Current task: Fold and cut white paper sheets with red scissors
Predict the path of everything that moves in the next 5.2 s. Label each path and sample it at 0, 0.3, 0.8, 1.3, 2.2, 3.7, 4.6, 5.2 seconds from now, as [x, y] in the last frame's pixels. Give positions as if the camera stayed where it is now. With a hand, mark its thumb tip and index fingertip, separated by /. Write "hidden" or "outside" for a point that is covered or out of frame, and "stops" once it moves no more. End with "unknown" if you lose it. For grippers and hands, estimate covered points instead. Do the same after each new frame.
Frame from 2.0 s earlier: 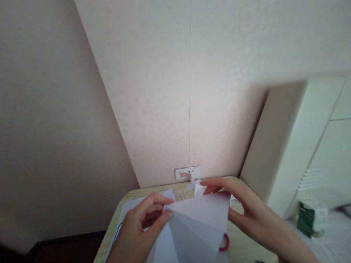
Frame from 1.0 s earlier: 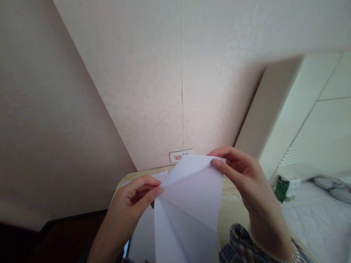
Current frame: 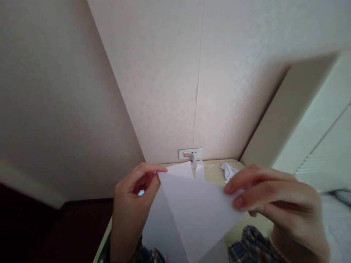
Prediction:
creased white square paper: [195, 208] [182, 190] [174, 166] [198, 189] [203, 201] [204, 200] [201, 199] [200, 201]
left hand: [160, 175]/[166, 176] [150, 166]/[155, 164] [154, 164]/[152, 159] [175, 177]/[171, 164] [185, 182]/[185, 171] [184, 181]/[181, 169] [187, 189]/[184, 171] [188, 194]/[193, 184]
right hand: [243, 200]/[235, 213] [236, 207]/[222, 225] [216, 176]/[213, 169] [220, 160]/[220, 164] [217, 163]/[219, 162] [223, 160]/[218, 153] [224, 160]/[225, 165] [220, 166]/[220, 168]

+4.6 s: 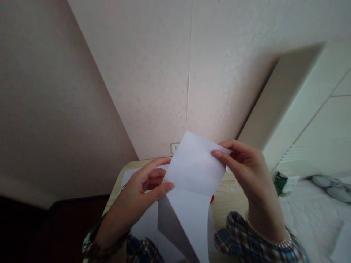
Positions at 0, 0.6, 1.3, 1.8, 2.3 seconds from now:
creased white square paper: [189, 190] [188, 192] [170, 189] [165, 193] [156, 172]
left hand: [175, 181]/[174, 164] [177, 186]/[183, 177] [168, 192]/[168, 195] [157, 178]/[156, 166] unknown
right hand: [212, 152]/[214, 156] [208, 158]/[208, 159] [202, 171]/[202, 174] [183, 174]/[187, 182] [183, 161]/[187, 178]

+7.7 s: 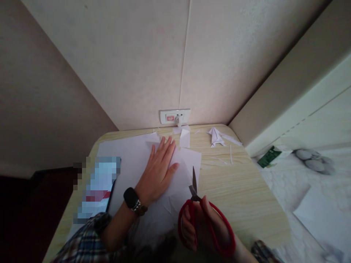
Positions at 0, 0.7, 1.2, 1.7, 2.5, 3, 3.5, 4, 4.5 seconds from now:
red-handled scissors: [200, 208] [211, 216] [212, 220] [211, 219] [211, 219] [211, 219] [210, 219] [263, 207] [225, 186]
left hand: [176, 162]/[177, 142] [185, 185]/[183, 164] [187, 190]/[183, 165] [187, 191]/[183, 166] unknown
right hand: [206, 191]/[189, 222] [213, 197]/[203, 234] [212, 201]/[201, 233] [210, 203]/[200, 232] [212, 202]/[202, 233] [215, 204]/[203, 235] [216, 206]/[204, 234] [261, 197]/[247, 216] [210, 185]/[215, 187]

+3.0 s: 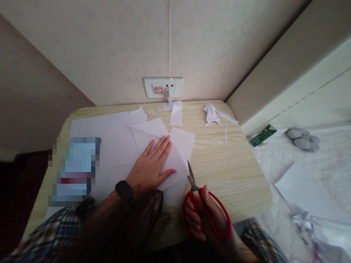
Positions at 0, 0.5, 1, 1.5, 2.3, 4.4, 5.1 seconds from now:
creased white square paper: [163, 153] [163, 154] [162, 155] [161, 157] [165, 156] [158, 161] [152, 180]
red-handled scissors: [200, 197] [199, 198] [257, 185] [217, 165] [176, 118] hidden [206, 108]
left hand: [176, 170]/[171, 143] [177, 170]/[171, 143] [176, 170]/[171, 144] [175, 170]/[173, 143] [171, 170]/[171, 141] [132, 139]/[119, 124] [151, 152]/[161, 135]
right hand: [205, 183]/[191, 212] [206, 185]/[191, 211] [256, 176]/[238, 194] [201, 165]/[207, 166] [164, 120]/[164, 118] unknown

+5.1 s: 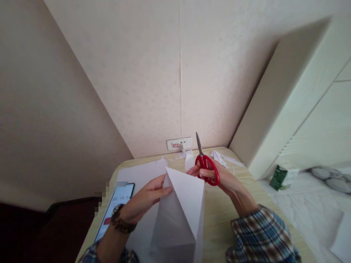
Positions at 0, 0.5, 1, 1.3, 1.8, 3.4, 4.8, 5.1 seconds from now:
creased white square paper: [178, 208] [179, 224] [183, 225] [182, 233] [192, 246] [192, 235] [161, 247] [168, 236]
red-handled scissors: [204, 161] [206, 178] [224, 172] [229, 172] [230, 181] [210, 176] [194, 193] [212, 195]
left hand: [177, 188]/[181, 178] [195, 199]/[192, 195] [168, 211]/[175, 185] [166, 213]/[173, 192] [162, 229]/[173, 222] [183, 209]/[188, 200] unknown
right hand: [197, 170]/[196, 169] [197, 201]/[205, 185] [211, 186]/[218, 177] [213, 190]/[223, 178] [212, 194]/[223, 184] [197, 178]/[192, 171] [175, 209]/[189, 197] [191, 208]/[203, 198]

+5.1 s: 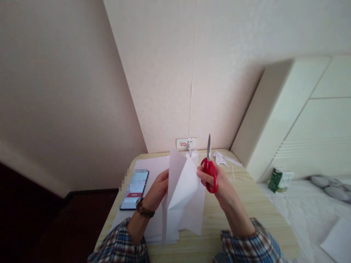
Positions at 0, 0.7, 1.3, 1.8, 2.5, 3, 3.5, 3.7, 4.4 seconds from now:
creased white square paper: [180, 188] [183, 172] [189, 167] [184, 153] [175, 138] [182, 145] [183, 148] stops
red-handled scissors: [209, 167] [242, 175] [256, 173] [273, 173] [202, 216] [197, 213] [199, 208] [199, 208] [203, 208]
right hand: [195, 172]/[203, 171] [223, 173]/[229, 175] [233, 170]/[241, 174] [271, 175]/[255, 176] [208, 233]/[195, 231] [200, 225]/[188, 223] [201, 214]/[189, 221] [201, 213]/[189, 221] [204, 214]/[193, 224]

